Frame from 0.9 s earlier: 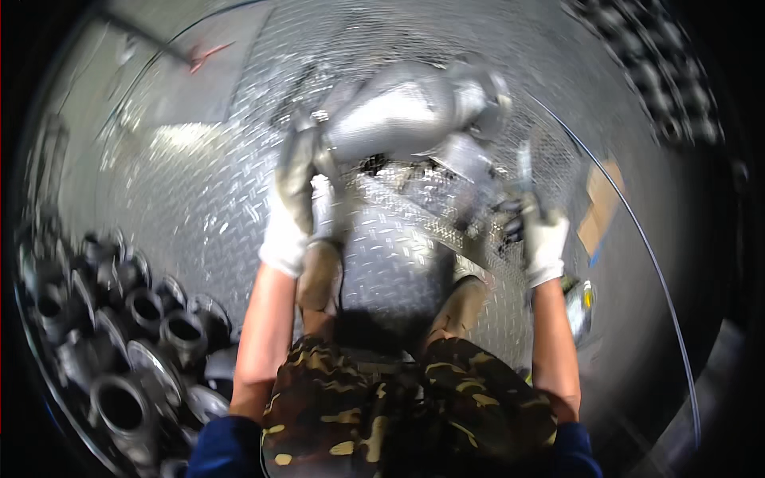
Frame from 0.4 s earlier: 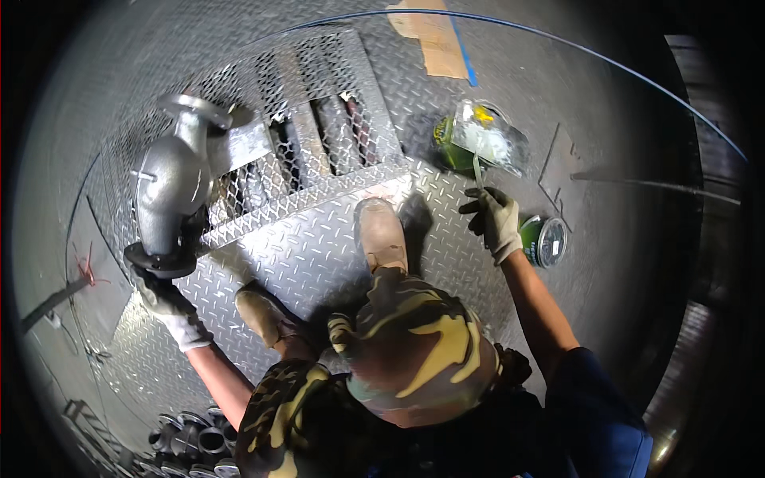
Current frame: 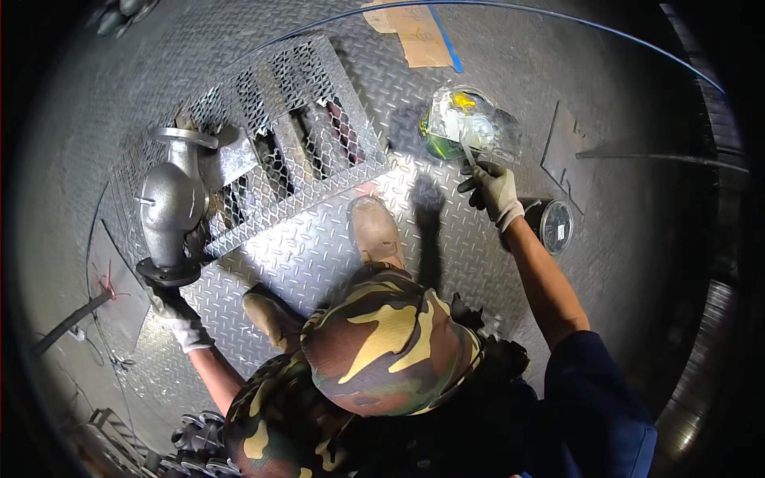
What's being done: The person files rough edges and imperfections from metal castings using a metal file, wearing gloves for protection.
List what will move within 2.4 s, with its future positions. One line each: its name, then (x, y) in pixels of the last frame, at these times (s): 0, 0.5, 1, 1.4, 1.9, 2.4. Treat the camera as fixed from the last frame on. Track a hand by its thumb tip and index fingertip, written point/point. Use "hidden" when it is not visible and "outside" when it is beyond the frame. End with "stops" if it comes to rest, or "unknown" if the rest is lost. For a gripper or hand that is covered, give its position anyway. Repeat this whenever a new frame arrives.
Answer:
silver flanged valve casting: (174, 203) (174, 206) (184, 190) (171, 207) (164, 216) (159, 222)
flat metal file: (471, 159) (466, 161) (419, 142) (203, 242) (173, 251) (168, 251)
left hand: (146, 285)/(144, 266) (147, 286)/(144, 267) (165, 271)/(162, 256) (155, 286)/(157, 263) stops
right hand: (475, 167)/(466, 171) (474, 169)/(463, 175) (428, 154)/(418, 162) (228, 249)/(206, 232) (199, 239)/(171, 239) (188, 244)/(165, 239)

